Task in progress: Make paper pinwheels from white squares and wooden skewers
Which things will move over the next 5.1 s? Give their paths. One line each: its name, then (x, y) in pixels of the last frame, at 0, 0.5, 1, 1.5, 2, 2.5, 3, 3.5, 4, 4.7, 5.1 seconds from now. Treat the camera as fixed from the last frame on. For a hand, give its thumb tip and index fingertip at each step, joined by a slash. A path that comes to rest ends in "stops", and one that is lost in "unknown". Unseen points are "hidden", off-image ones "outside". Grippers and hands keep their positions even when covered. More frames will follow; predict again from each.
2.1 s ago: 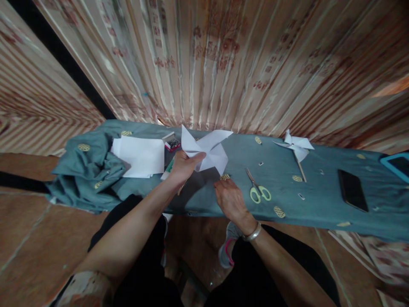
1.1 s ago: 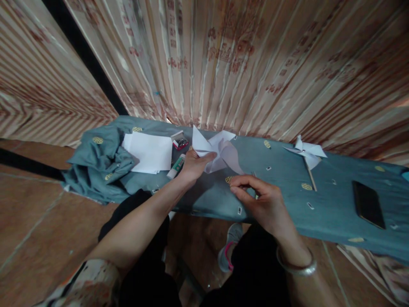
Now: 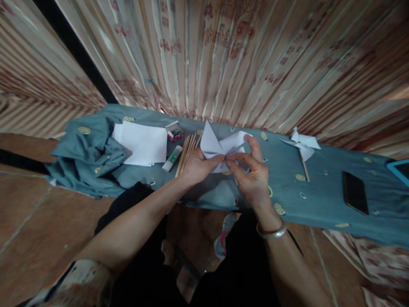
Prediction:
right hand: (228, 161)/(228, 162) (228, 161)/(228, 161) (228, 162)/(228, 162) (227, 163)/(228, 164) (226, 162)/(228, 163) (227, 159)/(242, 143) (228, 161)/(242, 140) (229, 163)/(234, 149) stops

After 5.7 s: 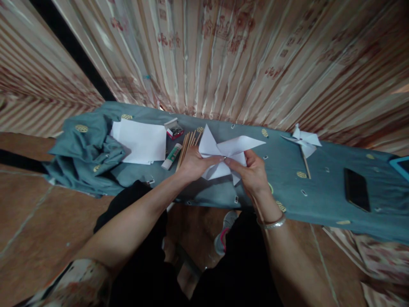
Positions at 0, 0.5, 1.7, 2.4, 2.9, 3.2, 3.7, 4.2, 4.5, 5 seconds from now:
large white paper pinwheel: (224, 157) (223, 158) (221, 155) (223, 156) (225, 160) (226, 160) (248, 163) (234, 175) (241, 182) (245, 175)
wooden skewer: hidden hidden hidden hidden hidden hidden (199, 151) (207, 153) (222, 154) (229, 159)
small metal thumbtack: (224, 159) (223, 159) (221, 156) (223, 157) (225, 160) (226, 161) (250, 164) hidden hidden hidden
left hand: (224, 159)/(219, 156) (222, 159)/(217, 158) (220, 157)/(216, 155) (220, 158)/(218, 156) (225, 162)/(223, 161) (229, 163)/(225, 161) (202, 154)/(206, 146) (210, 154)/(211, 151) (226, 158)/(223, 153) (224, 163)/(225, 163)
right hand: (225, 159)/(229, 150) (224, 160)/(229, 152) (222, 157)/(229, 150) (227, 161)/(230, 151) (226, 162)/(230, 154) (227, 161)/(232, 153) (251, 165)/(255, 156) (237, 178)/(237, 168) (249, 186)/(250, 173) (256, 179)/(260, 164)

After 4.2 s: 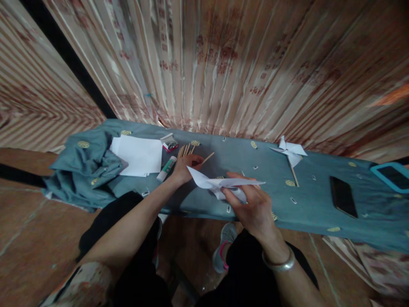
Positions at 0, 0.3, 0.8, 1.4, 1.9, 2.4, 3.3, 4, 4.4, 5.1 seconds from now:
large white paper pinwheel: (222, 185) (225, 191) (227, 184) (227, 183) (227, 183) (227, 183) (229, 181) (225, 179) (208, 190) (202, 201)
wooden skewer: (201, 165) (211, 166) (217, 171) (221, 172) (222, 172) (226, 176) hidden (189, 204) (189, 231) (192, 240)
left hand: (203, 166)/(205, 163) (215, 170)/(213, 165) (212, 175)/(214, 174) (216, 175)/(215, 181) (216, 176)/(216, 181) (216, 179)/(213, 183) (217, 182)/(205, 190) (218, 191)/(217, 188) (208, 208)/(205, 204) (202, 219)/(201, 216)
right hand: (225, 188)/(225, 179) (233, 195)/(231, 182) (238, 188)/(237, 175) (242, 186)/(241, 174) (240, 186)/(240, 176) (241, 186)/(240, 175) (238, 182)/(240, 173) (227, 180)/(227, 173) (211, 192)/(210, 185) (205, 200)/(202, 196)

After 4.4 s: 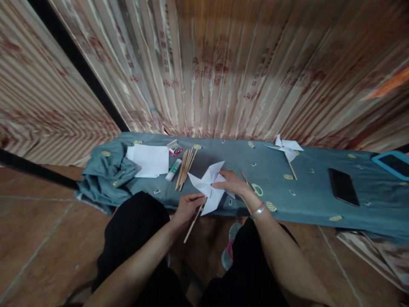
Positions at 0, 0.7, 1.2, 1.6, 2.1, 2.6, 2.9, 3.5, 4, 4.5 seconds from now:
large white paper pinwheel: (210, 186) (206, 197) stops
wooden skewer: (195, 219) (199, 229) (201, 229) (201, 228) (201, 229) (202, 228) (202, 227) (202, 226) (202, 228) (201, 223)
left hand: (210, 199)/(208, 197) (207, 210)/(205, 209) (206, 212)/(207, 213) (205, 211)/(208, 212) (206, 212)/(207, 212) (205, 210)/(208, 213) (205, 210)/(208, 213) (206, 209)/(208, 214) (206, 217)/(211, 222) (202, 223)/(210, 234)
right hand: (213, 186)/(212, 181) (209, 195)/(206, 192) stops

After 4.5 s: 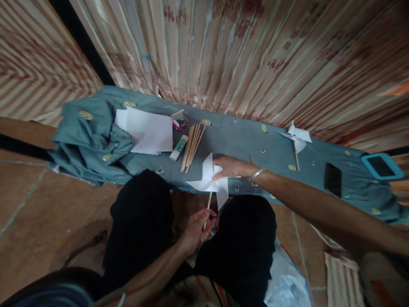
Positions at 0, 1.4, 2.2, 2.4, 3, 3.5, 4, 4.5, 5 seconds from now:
large white paper pinwheel: (212, 179) (211, 180) (213, 177) (214, 177) (223, 161) (244, 124) (243, 115) (237, 114) (236, 114)
wooden skewer: (208, 207) (211, 205) (210, 205) (211, 204) (219, 189) (238, 154) (230, 150) (226, 150) (225, 152)
small metal thumbtack: hidden hidden (213, 177) (215, 177) (223, 161) (244, 124) (243, 114) (237, 113) (236, 113)
left hand: (212, 209)/(215, 216) (213, 207)/(217, 218) (214, 208)/(218, 215) (215, 208)/(218, 215) (224, 193)/(227, 199) (246, 157)/(245, 164) (239, 150)/(238, 156) (234, 147)/(235, 154) (232, 147)/(235, 153)
right hand: (214, 180)/(211, 173) (212, 179)/(212, 175) (212, 171)/(218, 173) (215, 167)/(219, 170) (245, 141)/(238, 146) (270, 137)/(258, 137) (273, 134)/(261, 137) (244, 140)/(238, 146) (239, 139)/(237, 148)

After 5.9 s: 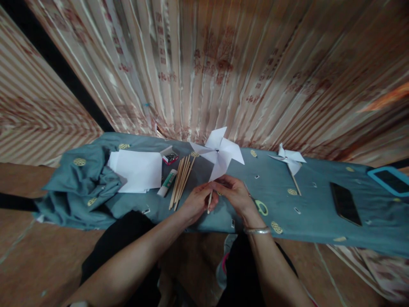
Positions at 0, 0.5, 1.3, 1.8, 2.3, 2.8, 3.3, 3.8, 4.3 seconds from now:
large white paper pinwheel: (217, 151) (217, 150) (218, 150) (227, 156) (225, 154) (223, 150) stops
small metal thumbtack: (217, 150) (217, 149) (218, 149) (227, 156) (226, 153) (223, 150) stops
left hand: (217, 183)/(217, 194) (216, 183)/(216, 196) (218, 186)/(220, 192) (223, 193)/(223, 200) (222, 190)/(222, 196) (220, 188)/(220, 193) stops
right hand: (211, 184)/(212, 182) (212, 183)/(212, 181) (231, 173)/(228, 175) (253, 165)/(254, 159) (248, 168)/(248, 166) (242, 169)/(241, 172) (231, 174)/(230, 183) (228, 177)/(226, 184) (221, 178)/(218, 183)

